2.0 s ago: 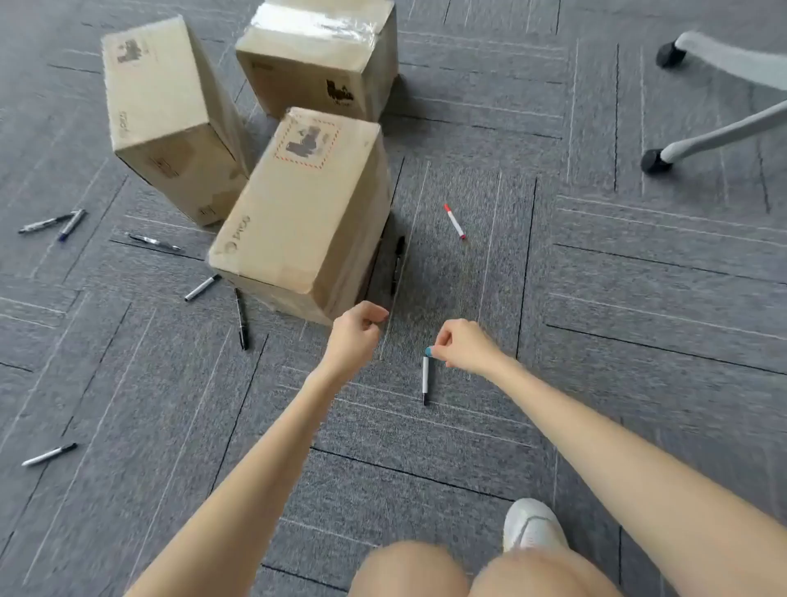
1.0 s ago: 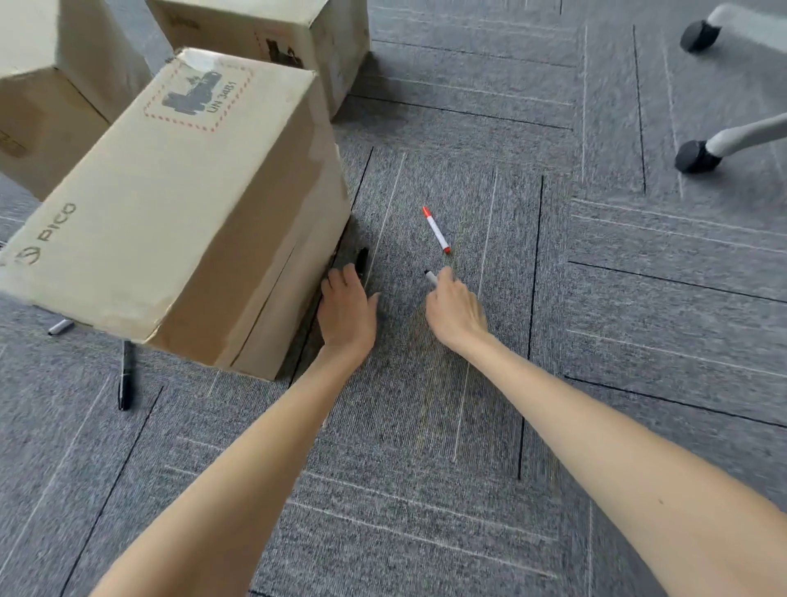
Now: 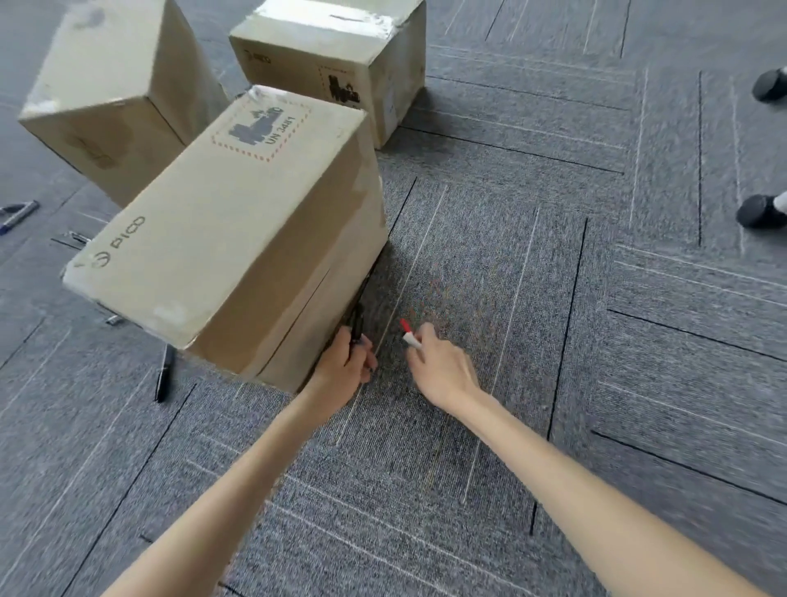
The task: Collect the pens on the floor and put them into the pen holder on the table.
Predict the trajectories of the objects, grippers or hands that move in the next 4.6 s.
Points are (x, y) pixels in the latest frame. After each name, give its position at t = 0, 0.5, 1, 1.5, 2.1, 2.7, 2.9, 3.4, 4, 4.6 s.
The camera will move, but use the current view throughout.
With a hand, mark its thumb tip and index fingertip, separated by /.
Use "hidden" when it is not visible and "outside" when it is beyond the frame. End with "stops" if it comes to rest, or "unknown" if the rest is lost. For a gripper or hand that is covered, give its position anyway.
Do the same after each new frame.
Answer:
white marker with red cap: (412, 337) (236, 445) (98, 419) (133, 377) (47, 454) outside outside (21, 279) (133, 276) (56, 244)
black pen: (357, 327) (191, 443) outside outside outside outside outside outside (99, 283) outside
black pen: (164, 373) (164, 373) (164, 373) (164, 373) (66, 422) (9, 429) outside (45, 255) (153, 258) outside
white marker with black cap: (114, 319) (114, 319) (114, 319) (114, 319) (114, 319) (114, 319) (114, 319) (114, 319) (129, 303) hidden
left hand: (361, 343)/(368, 351) (209, 447)/(222, 452) (15, 519)/(41, 513) outside outside outside outside (22, 308)/(31, 320) (125, 300)/(119, 302) outside/(2, 317)
right hand: (410, 344)/(417, 343) (255, 446)/(267, 439) (129, 410)/(140, 416) (140, 381)/(177, 359) (80, 446)/(104, 449) (35, 444)/(45, 459) outside (60, 297)/(61, 304) (154, 285)/(166, 288) (73, 253)/(91, 245)

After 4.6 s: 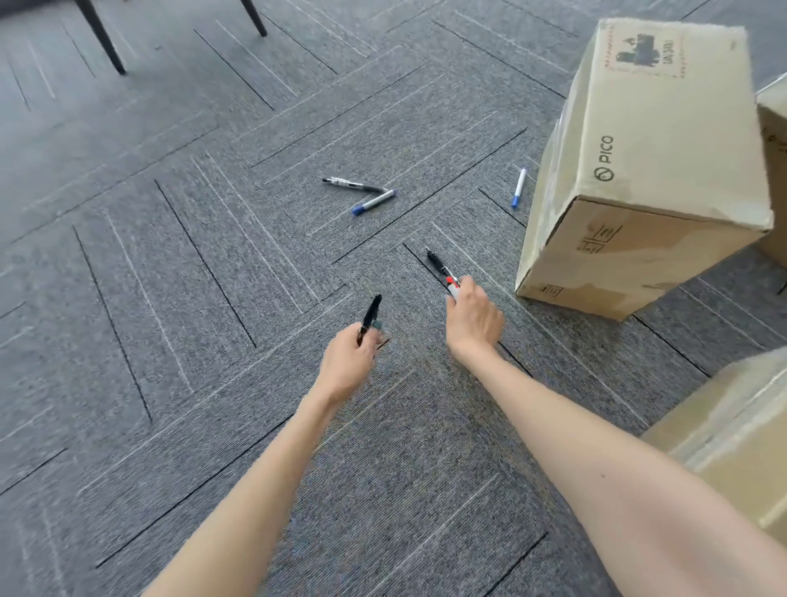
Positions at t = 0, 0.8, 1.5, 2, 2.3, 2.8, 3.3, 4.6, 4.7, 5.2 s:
white marker with red cap: (454, 289) (493, 116) hidden outside (452, 149) (490, 179) (499, 175) outside outside hidden
black pen: (369, 320) (251, 137) hidden outside (375, 141) (389, 186) (376, 162) outside outside hidden
black pen: (510, 300) (420, 139) hidden outside (449, 148) (491, 168) (501, 166) outside outside hidden
clear gel pen with black grip: (441, 267) (457, 100) hidden hidden hidden hidden hidden hidden hidden hidden
clear gel pen with black grip: (353, 185) (353, 185) (353, 185) (353, 185) (353, 185) (353, 185) (368, 172) hidden hidden hidden
left hand: (377, 325)/(380, 345) (298, 146)/(304, 205) unknown
right hand: (451, 295)/(465, 289) (458, 131)/(504, 165) unknown

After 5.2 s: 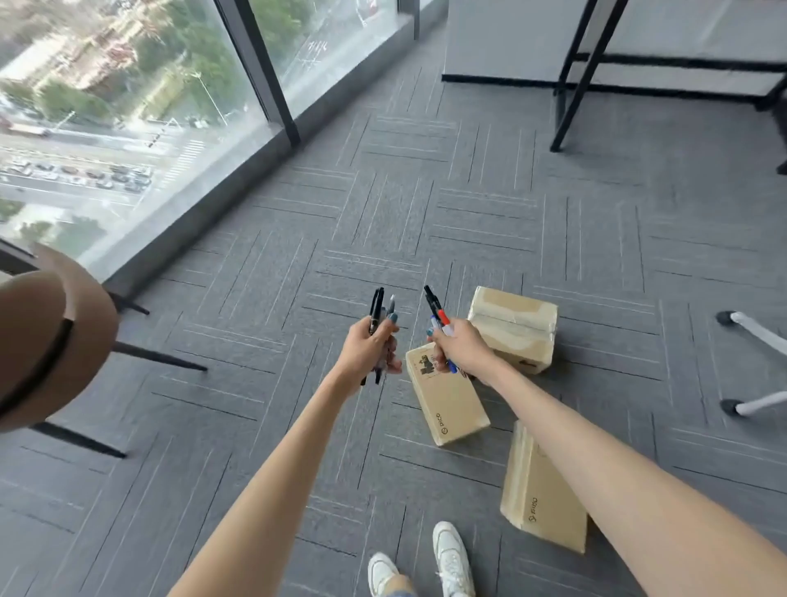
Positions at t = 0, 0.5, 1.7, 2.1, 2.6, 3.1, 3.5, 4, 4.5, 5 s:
white marker with red cap: (445, 324) (418, 201) outside outside outside outside outside outside outside outside
black pen: (375, 315) (368, 203) outside outside outside outside outside outside outside outside
black pen: (432, 302) (417, 199) outside outside outside outside outside outside outside outside
white marker with blue cap: (450, 363) (421, 241) hidden hidden outside outside outside outside hidden hidden
left hand: (395, 319)/(396, 332) (380, 207)/(379, 217) outside outside outside outside outside outside outside outside
right hand: (433, 331)/(431, 340) (418, 228)/(415, 236) outside outside outside outside outside outside outside outside

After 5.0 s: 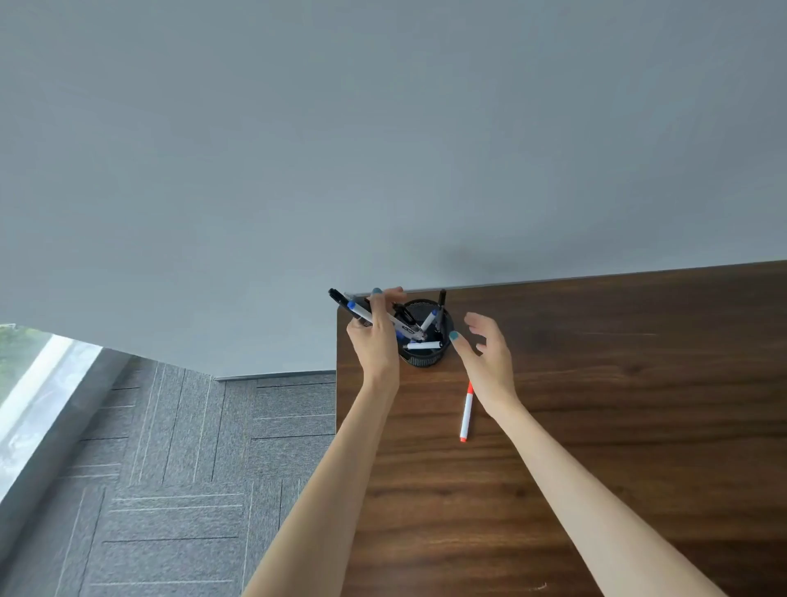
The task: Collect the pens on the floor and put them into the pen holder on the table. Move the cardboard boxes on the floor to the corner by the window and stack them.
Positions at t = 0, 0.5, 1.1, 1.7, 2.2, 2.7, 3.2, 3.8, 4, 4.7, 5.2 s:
white marker with red cap: (467, 412) (486, 399) (463, 336) (435, 326) (435, 326) (435, 326) (435, 326) hidden hidden hidden hidden
black pen: (350, 306) (362, 307) (389, 315) (401, 306) (401, 306) (401, 306) (401, 306) hidden hidden hidden hidden
white marker with blue cap: (364, 313) (378, 317) (395, 327) hidden hidden hidden hidden hidden hidden hidden hidden
black mesh pen holder: (422, 334) (422, 334) (422, 334) (420, 333) (424, 315) (423, 321) (423, 321) hidden hidden hidden hidden
left hand: (379, 293)/(401, 299) (388, 291)/(389, 281) (416, 302)/(394, 271) (426, 365)/(402, 308) (433, 344)/(407, 296) (395, 417)/(378, 372) outside outside outside unknown
right hand: (453, 336)/(463, 316) (481, 395)/(489, 386) (474, 319)/(483, 312) (441, 338)/(451, 318) (445, 317)/(448, 298) (438, 398)/(431, 389) outside outside outside unknown

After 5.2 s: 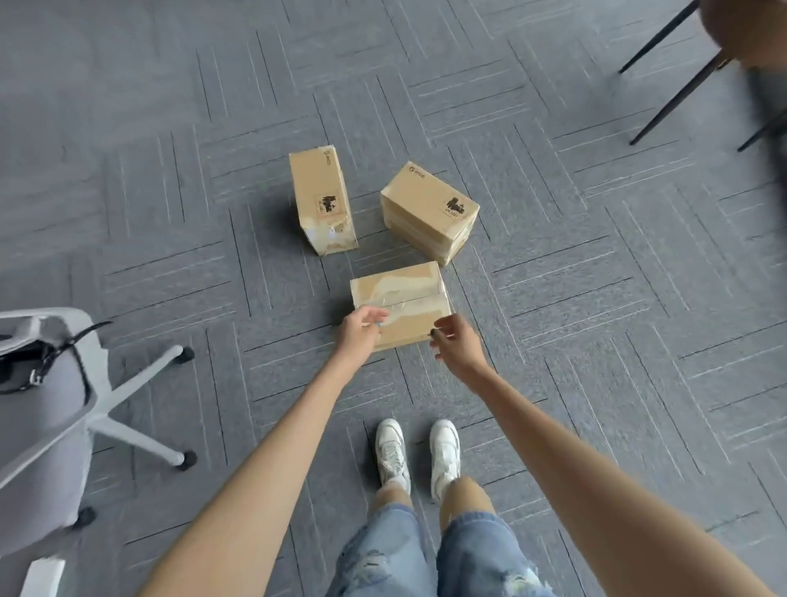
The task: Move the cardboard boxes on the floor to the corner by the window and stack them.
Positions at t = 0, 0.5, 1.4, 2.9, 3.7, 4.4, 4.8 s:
cardboard box with taped top: (401, 304) (401, 304) (410, 302) outside hidden outside outside
left hand: (376, 327)/(388, 316) (375, 332)/(376, 319) (375, 324)/(357, 306) outside unknown
right hand: (435, 331)/(437, 326) (415, 322)/(430, 306) (425, 319)/(469, 314) outside unknown

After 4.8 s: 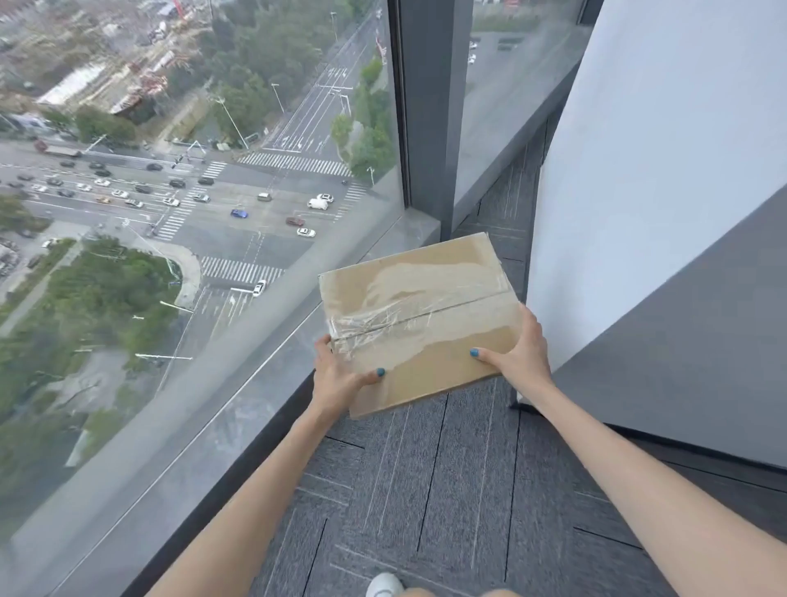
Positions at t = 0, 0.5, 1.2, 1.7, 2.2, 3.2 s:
cardboard box with taped top: (421, 321) (434, 346) (438, 354) (450, 363) (461, 364) (486, 298)
left hand: (390, 371)/(339, 334) (417, 381)/(384, 358) (383, 378)/(399, 351) (442, 401)/(437, 377) (428, 399)/(450, 376) (449, 328)/(479, 308)
right hand: (470, 348)/(519, 303) (474, 354)/(496, 325) (465, 371)/(493, 357) (472, 382)/(496, 358) (467, 416)/(478, 374) (502, 341)/(507, 311)

